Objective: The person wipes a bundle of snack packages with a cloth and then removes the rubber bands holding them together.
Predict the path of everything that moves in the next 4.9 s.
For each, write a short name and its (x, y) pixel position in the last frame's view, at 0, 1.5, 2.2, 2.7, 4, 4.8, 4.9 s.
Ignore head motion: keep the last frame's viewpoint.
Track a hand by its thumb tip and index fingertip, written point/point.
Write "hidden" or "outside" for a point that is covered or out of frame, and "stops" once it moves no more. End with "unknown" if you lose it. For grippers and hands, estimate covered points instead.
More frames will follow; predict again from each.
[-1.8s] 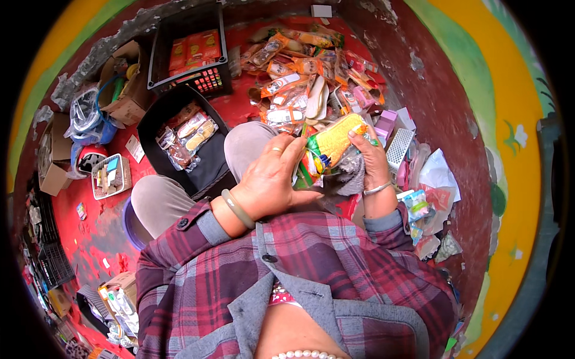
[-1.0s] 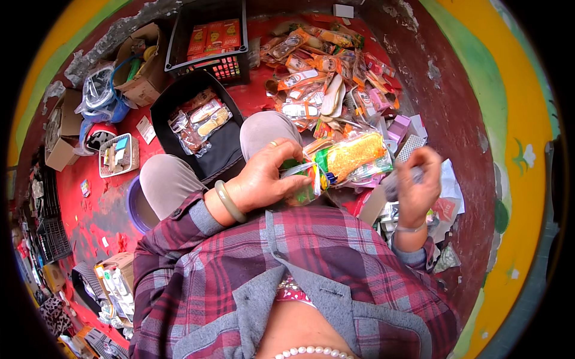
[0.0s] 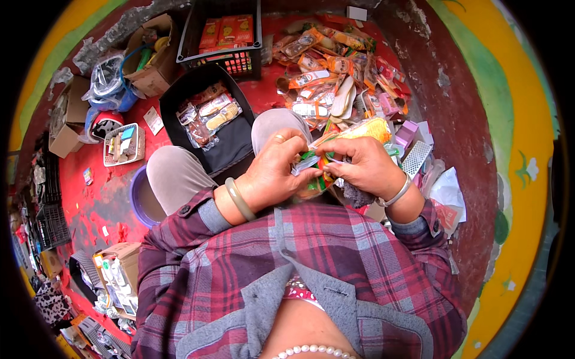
bundle of green and yellow packets: (340, 148) (307, 151) (300, 136) (285, 153) (301, 150) (295, 155) (293, 154)
gray cloth: (357, 194) (357, 175) (348, 195) (346, 198) (337, 180) (337, 197) (337, 189)
left hand: (315, 172)/(309, 150) (305, 177)/(291, 172) (294, 163)/(286, 157) (301, 160)/(295, 158) (271, 127)/(272, 133) (285, 148)/(293, 144) (282, 145)/(291, 144)
right hand: (328, 166)/(319, 149) (331, 130)/(327, 145) (328, 176)/(329, 177) (314, 163)/(323, 183) (334, 166)/(328, 134) (313, 171)/(317, 167) (312, 164)/(316, 162)

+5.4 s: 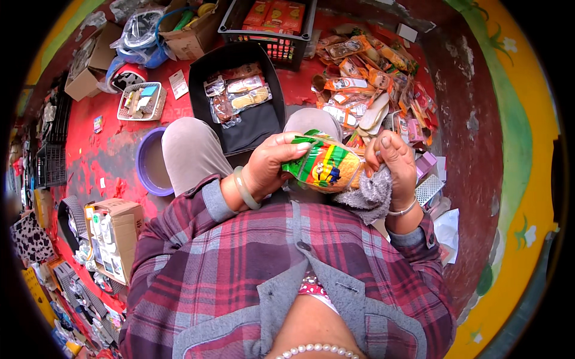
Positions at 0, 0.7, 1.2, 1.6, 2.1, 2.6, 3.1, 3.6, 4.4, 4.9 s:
bundle of green and yellow packets: (327, 163) (353, 158) (320, 118) (300, 145) (273, 131) (258, 113) (255, 57) (250, 51) (239, 59) (240, 53)
gray cloth: (369, 194) (374, 188) (396, 172) (390, 152) (265, 132) (253, 71) (266, 19) (286, 7) (258, 27) (283, 18)
left hand: (306, 142)/(319, 145) (338, 180)/(359, 131) (301, 114)/(303, 96) (280, 140)/(297, 130) (237, 112)/(276, 108) (243, 103)/(259, 83) (246, 58)/(254, 39) (228, 53)/(239, 39) (223, 59)/(231, 42) (209, 57)/(226, 39)
right hand: (383, 138)/(378, 160) (380, 132)/(376, 133) (431, 152)/(414, 139) (428, 138)/(417, 119) (271, 181)/(266, 150) (271, 89)/(260, 62) (275, 19)/(271, 2) outside (265, 30)/(262, 12) (269, 18)/(258, 15)

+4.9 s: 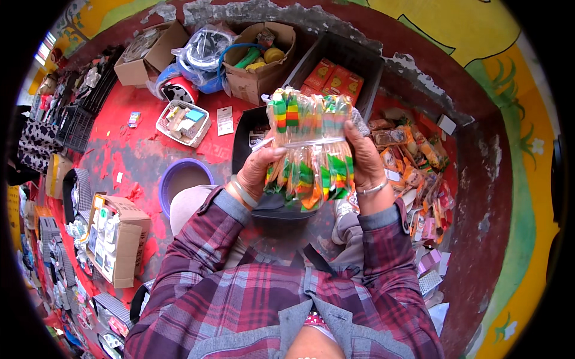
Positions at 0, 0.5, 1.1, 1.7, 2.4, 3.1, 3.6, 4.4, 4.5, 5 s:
bundle of green and yellow packets: (310, 147) (317, 140) (299, 125) (303, 134) (299, 136) (304, 144) (312, 151) (314, 146) (322, 151) (322, 192)
gray cloth: (359, 123) (363, 123) (312, 148) (316, 148) (304, 146) (366, 125) (344, 140) (351, 168) (362, 166) (364, 178)
left hand: (282, 146)/(299, 122) (314, 152)/(302, 118) (289, 133)/(303, 122) (286, 136)/(304, 132) (284, 132)/(306, 132) (292, 136)/(315, 137) (298, 147)/(313, 148) (296, 138)/(310, 139) (300, 141)/(310, 154) (315, 150)/(328, 149)
right hand: (348, 121)/(335, 106) (343, 120)/(344, 109) (298, 164)/(288, 141) (312, 158)/(304, 138) (304, 159)/(306, 121) (381, 117)/(361, 95) (352, 121)/(347, 112) (343, 125)/(341, 116) (357, 121)/(351, 120) (338, 137)/(325, 146)

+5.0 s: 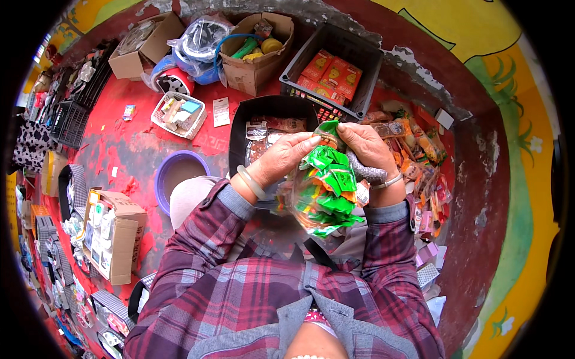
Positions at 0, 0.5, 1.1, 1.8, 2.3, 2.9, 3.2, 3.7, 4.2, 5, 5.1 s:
bundle of green and yellow packets: (323, 184) (324, 197) (307, 176) (304, 174) (305, 182) (300, 178) (302, 177) (309, 176) (309, 181) (324, 182) (323, 181)
gray cloth: (367, 170) (309, 167) (363, 133) (354, 126) (325, 135) (335, 174) (334, 179) (349, 171) (347, 175) (364, 169) (363, 170)
left hand: (317, 140)/(329, 140) (310, 137)/(324, 137) (293, 122)/(309, 125) (297, 122)/(311, 125) (291, 121)/(305, 125) (296, 123)/(308, 129) (300, 127)/(312, 133) (304, 133)/(322, 134) (311, 145)/(321, 134) (313, 142)/(328, 140) (316, 147)/(331, 140)
right hand: (340, 127)/(326, 137) (329, 146)/(327, 128) (366, 124)/(359, 115) (363, 119)/(359, 105) (330, 128)/(320, 118) (321, 162)/(320, 147) (327, 152)/(321, 142) (333, 132)/(328, 141) (329, 134)/(333, 150) (343, 129)/(341, 140) (344, 129)/(340, 138)

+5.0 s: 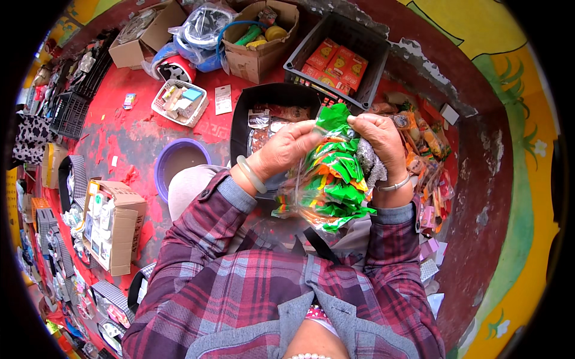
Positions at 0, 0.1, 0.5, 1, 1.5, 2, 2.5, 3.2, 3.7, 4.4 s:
bundle of green and yellow packets: (329, 173) (328, 172) (323, 167) (318, 184) (317, 169) (312, 177) (315, 165) (314, 170) (311, 176) (310, 181)
gray cloth: (370, 162) (369, 162) (373, 155) (327, 131) (390, 104) (332, 134) (353, 160) (354, 164) (354, 167) (309, 139)
left hand: (318, 132)/(334, 130) (322, 136)/(337, 130) (316, 130)/(333, 120) (317, 136)/(333, 125) (305, 126)/(321, 114) (302, 128)/(316, 114) (307, 127)/(318, 110) (311, 129)/(326, 119) (319, 151)/(331, 137) (312, 127)/(322, 128)
right hand: (349, 119)/(348, 130) (350, 119)/(347, 128) (365, 111)/(355, 117) (330, 136)/(321, 121) (393, 109)/(394, 87) (349, 148)/(340, 130) (343, 148)/(342, 130) (340, 142)/(337, 136) (338, 137)/(336, 142) (321, 143)/(316, 135)

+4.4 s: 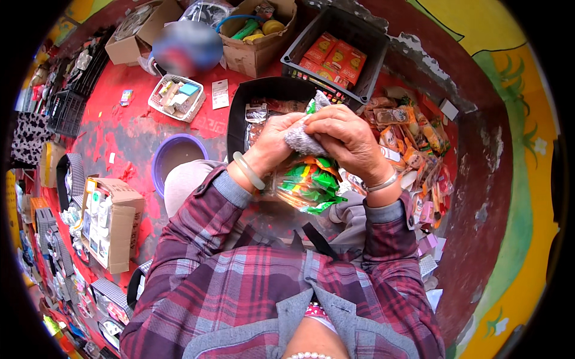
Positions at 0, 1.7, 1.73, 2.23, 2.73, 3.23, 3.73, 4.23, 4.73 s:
bundle of green and yellow packets: (307, 176) (304, 157) (308, 160) (293, 138) (295, 137) (300, 150) (306, 164) (309, 165) (307, 172)
gray cloth: (305, 133) (369, 101) (355, 96) (345, 107) (353, 121) hidden hidden hidden (313, 115)
left hand: (309, 121)/(319, 122) (296, 107)/(311, 108) (301, 110)/(314, 110) (269, 86)/(287, 90) (267, 87)/(286, 86) (285, 98)/(302, 100) (319, 128)/(327, 113) (320, 129)/(329, 119) (311, 118)/(321, 109)
right hand: (318, 136)/(313, 128) (372, 97)/(365, 82) (355, 104)/(350, 84) (357, 102)/(350, 93) (360, 116)/(350, 104) (329, 132)/(324, 124) (335, 120)/(339, 134) (334, 121)/(336, 126) (328, 126)/(324, 110)

